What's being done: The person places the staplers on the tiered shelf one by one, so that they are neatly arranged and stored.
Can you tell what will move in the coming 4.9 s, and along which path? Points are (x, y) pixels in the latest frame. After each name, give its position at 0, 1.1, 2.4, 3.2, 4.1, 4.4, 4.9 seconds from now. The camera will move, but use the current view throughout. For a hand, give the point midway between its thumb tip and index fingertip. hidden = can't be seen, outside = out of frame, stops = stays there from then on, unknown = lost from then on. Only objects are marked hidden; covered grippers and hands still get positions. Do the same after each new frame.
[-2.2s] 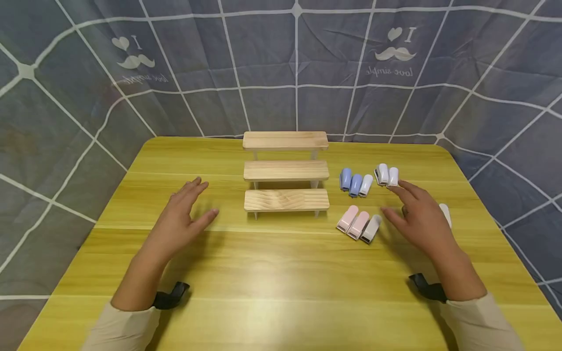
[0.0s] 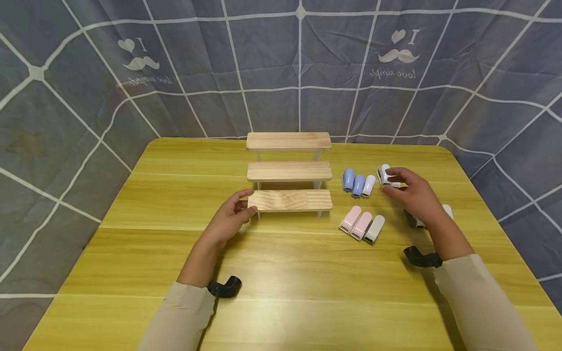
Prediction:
right hand: (382, 179) (381, 164) (391, 175) (391, 176) (391, 174) stops

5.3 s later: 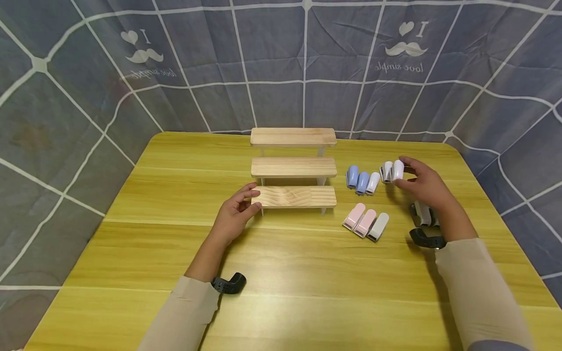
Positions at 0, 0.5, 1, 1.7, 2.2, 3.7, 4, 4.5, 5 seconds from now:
white mini stapler: (398, 171) (388, 170) (379, 167) (355, 155) (332, 150) (275, 129) (266, 128) (259, 124) (258, 127)
right hand: (395, 169) (386, 169) (375, 166) (352, 154) (329, 150) (270, 128) (261, 126) (253, 122) (253, 125)

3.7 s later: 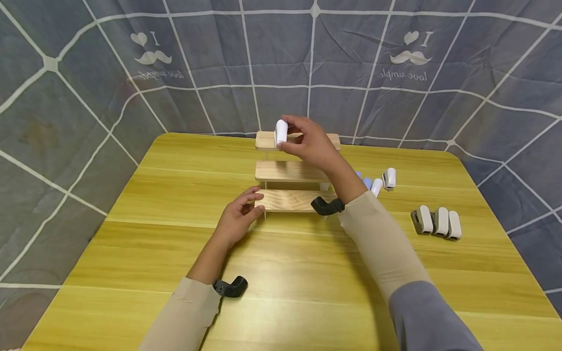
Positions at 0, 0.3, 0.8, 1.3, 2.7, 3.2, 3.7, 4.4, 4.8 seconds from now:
white mini stapler: (281, 133) (272, 131) (265, 127) (264, 129) stops
right hand: (276, 131) (267, 129) (259, 125) (258, 128) (274, 126) (319, 134) (373, 149) (386, 162) (387, 165)

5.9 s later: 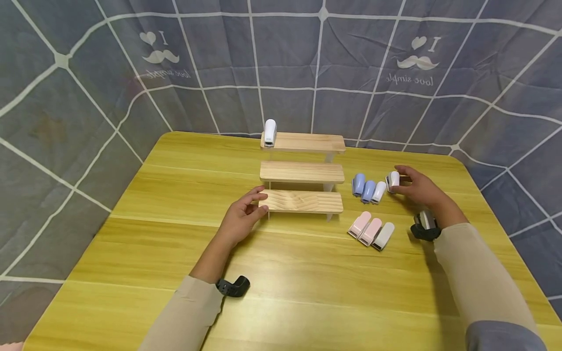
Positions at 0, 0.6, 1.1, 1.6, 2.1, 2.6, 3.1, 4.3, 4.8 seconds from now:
white mini stapler: (393, 181) (393, 181) (393, 182) (393, 181) (394, 177) (397, 170) (391, 166) (361, 153) (342, 148)
right hand: (389, 178) (389, 179) (389, 179) (389, 179) (390, 176) (392, 170) (387, 164) (357, 153) (339, 147)

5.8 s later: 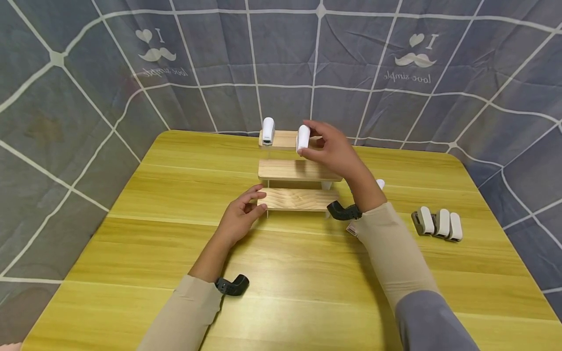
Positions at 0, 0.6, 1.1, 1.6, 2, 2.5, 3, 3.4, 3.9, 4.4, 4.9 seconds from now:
white mini stapler: (303, 138) (286, 131) stops
right hand: (298, 137) (281, 130) (275, 127) (274, 128) (276, 127) (278, 127) (279, 128) (278, 126) (298, 120) (363, 135) (381, 166)

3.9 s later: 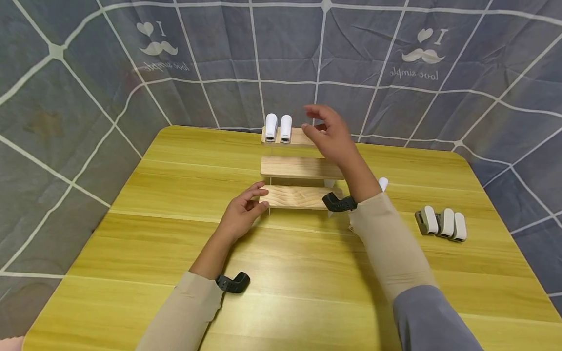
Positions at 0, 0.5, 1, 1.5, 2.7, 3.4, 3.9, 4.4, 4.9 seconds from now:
white mini stapler: (383, 184) (383, 184) (383, 184) (383, 184) (382, 188) (389, 179) (384, 171) (368, 159) (338, 145)
right hand: (301, 117) (368, 134) (385, 165) (381, 182) (378, 186) (385, 176) (380, 166) (363, 154) (335, 140)

